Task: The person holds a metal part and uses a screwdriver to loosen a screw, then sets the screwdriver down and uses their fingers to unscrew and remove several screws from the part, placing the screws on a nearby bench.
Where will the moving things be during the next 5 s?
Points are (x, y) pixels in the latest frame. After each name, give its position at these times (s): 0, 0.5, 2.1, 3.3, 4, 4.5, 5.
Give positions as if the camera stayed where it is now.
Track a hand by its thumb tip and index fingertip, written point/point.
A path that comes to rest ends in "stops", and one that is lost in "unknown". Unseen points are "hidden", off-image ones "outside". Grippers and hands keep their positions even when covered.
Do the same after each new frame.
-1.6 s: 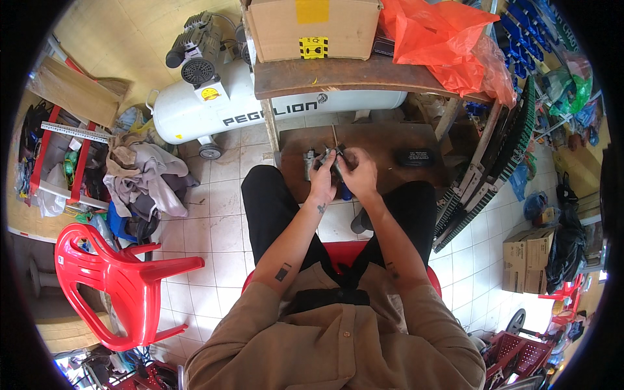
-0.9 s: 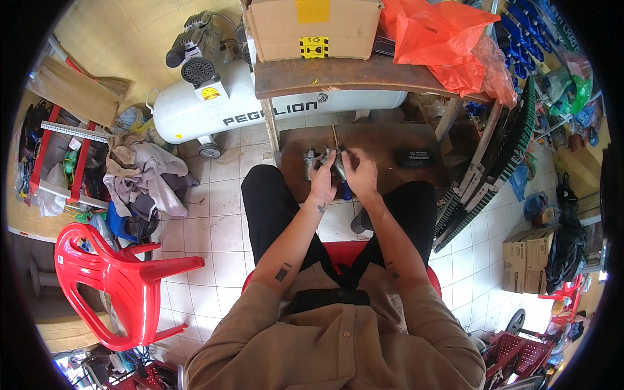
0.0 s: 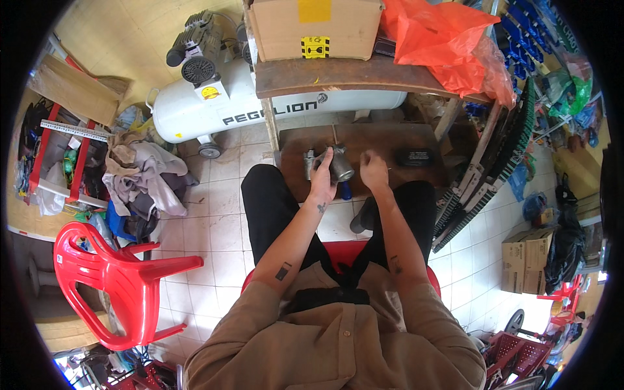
cylindrical metal motor part: (339, 165) (330, 162) (318, 159) (320, 159) stops
long blue-handled screwdriver: (345, 186) (339, 184) (357, 197) (359, 195) (358, 196) (364, 194) (374, 192)
left hand: (328, 150)/(330, 151) (318, 147)/(326, 148) (308, 142)/(311, 141) (312, 142)/(311, 141) (304, 141)/(309, 142) (306, 142)/(314, 142) (307, 143)/(319, 139)
right hand: (356, 156)/(362, 159) (332, 191)/(346, 184) (376, 219)/(379, 220) (376, 219)/(380, 219) (378, 229)/(388, 213) (388, 224)/(390, 215) (411, 215)/(404, 207)

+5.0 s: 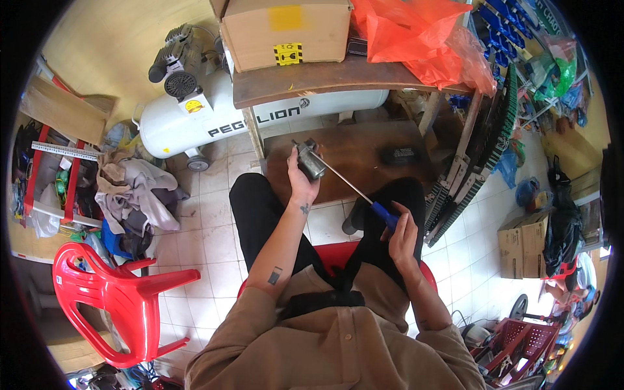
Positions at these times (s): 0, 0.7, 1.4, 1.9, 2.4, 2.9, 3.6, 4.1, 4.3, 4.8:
right hand: (400, 213)/(393, 205) (382, 220)/(392, 203) (384, 217)/(396, 202) (380, 220)/(386, 213) (384, 218)/(393, 206) (386, 217)/(390, 211) (385, 219)/(387, 215) (382, 223)/(390, 214) (376, 226)/(388, 212) (383, 221)/(386, 213)

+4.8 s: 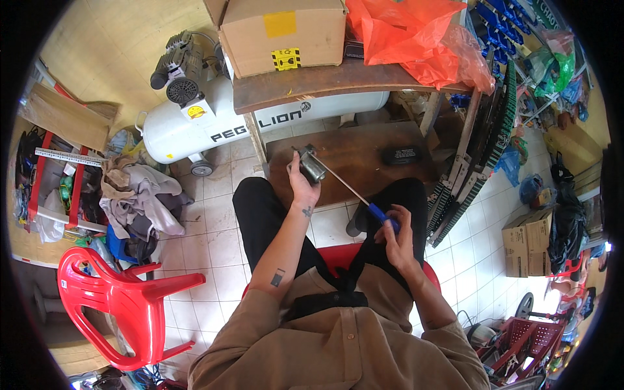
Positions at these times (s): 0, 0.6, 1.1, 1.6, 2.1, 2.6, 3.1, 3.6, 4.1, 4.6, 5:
right hand: (385, 221)/(388, 213) (381, 225)/(390, 212) (386, 218)/(387, 210) (376, 225)/(379, 216) (386, 216)/(387, 221) (384, 219)/(393, 207) (383, 221)/(394, 207) (393, 212)/(392, 214) (376, 225)/(384, 220) (377, 222)/(381, 224) (376, 225)/(386, 215)

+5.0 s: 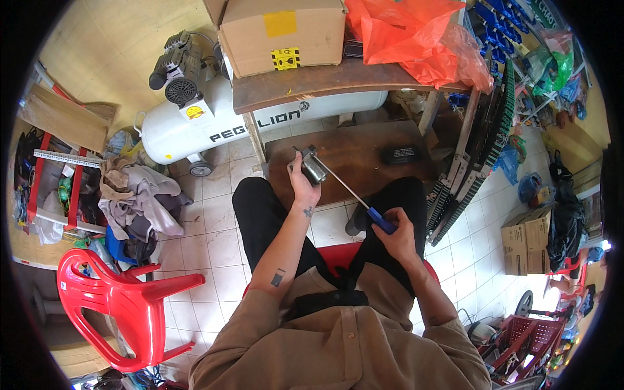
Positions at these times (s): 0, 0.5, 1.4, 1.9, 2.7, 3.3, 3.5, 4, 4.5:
cylindrical metal motor part: (313, 167) (319, 168) (294, 164) (300, 170) (310, 169) stops
long blue-handled screwdriver: (358, 198) (358, 200) (345, 197) (348, 199) (357, 201) stops
left hand: (296, 154)/(301, 154) (303, 155)/(307, 154) (283, 150)/(292, 146) (288, 153)/(297, 149) (294, 156)/(304, 152) stops
right hand: (375, 225)/(385, 214) (378, 224)/(380, 225) (359, 218)/(365, 220) (366, 225)/(372, 218) (376, 224)/(383, 222) (371, 227)/(381, 225) (371, 226)/(378, 228) (372, 226)/(381, 222) (371, 226)/(381, 221)

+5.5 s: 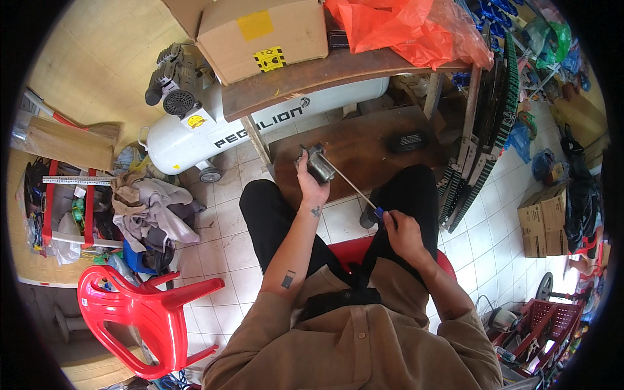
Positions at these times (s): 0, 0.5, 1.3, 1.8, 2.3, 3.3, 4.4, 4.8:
right hand: (383, 217)/(388, 219) (382, 219)/(389, 217) (380, 218)/(386, 219) (378, 220)/(382, 208) (370, 225)/(371, 213) (380, 225)/(378, 213) stops

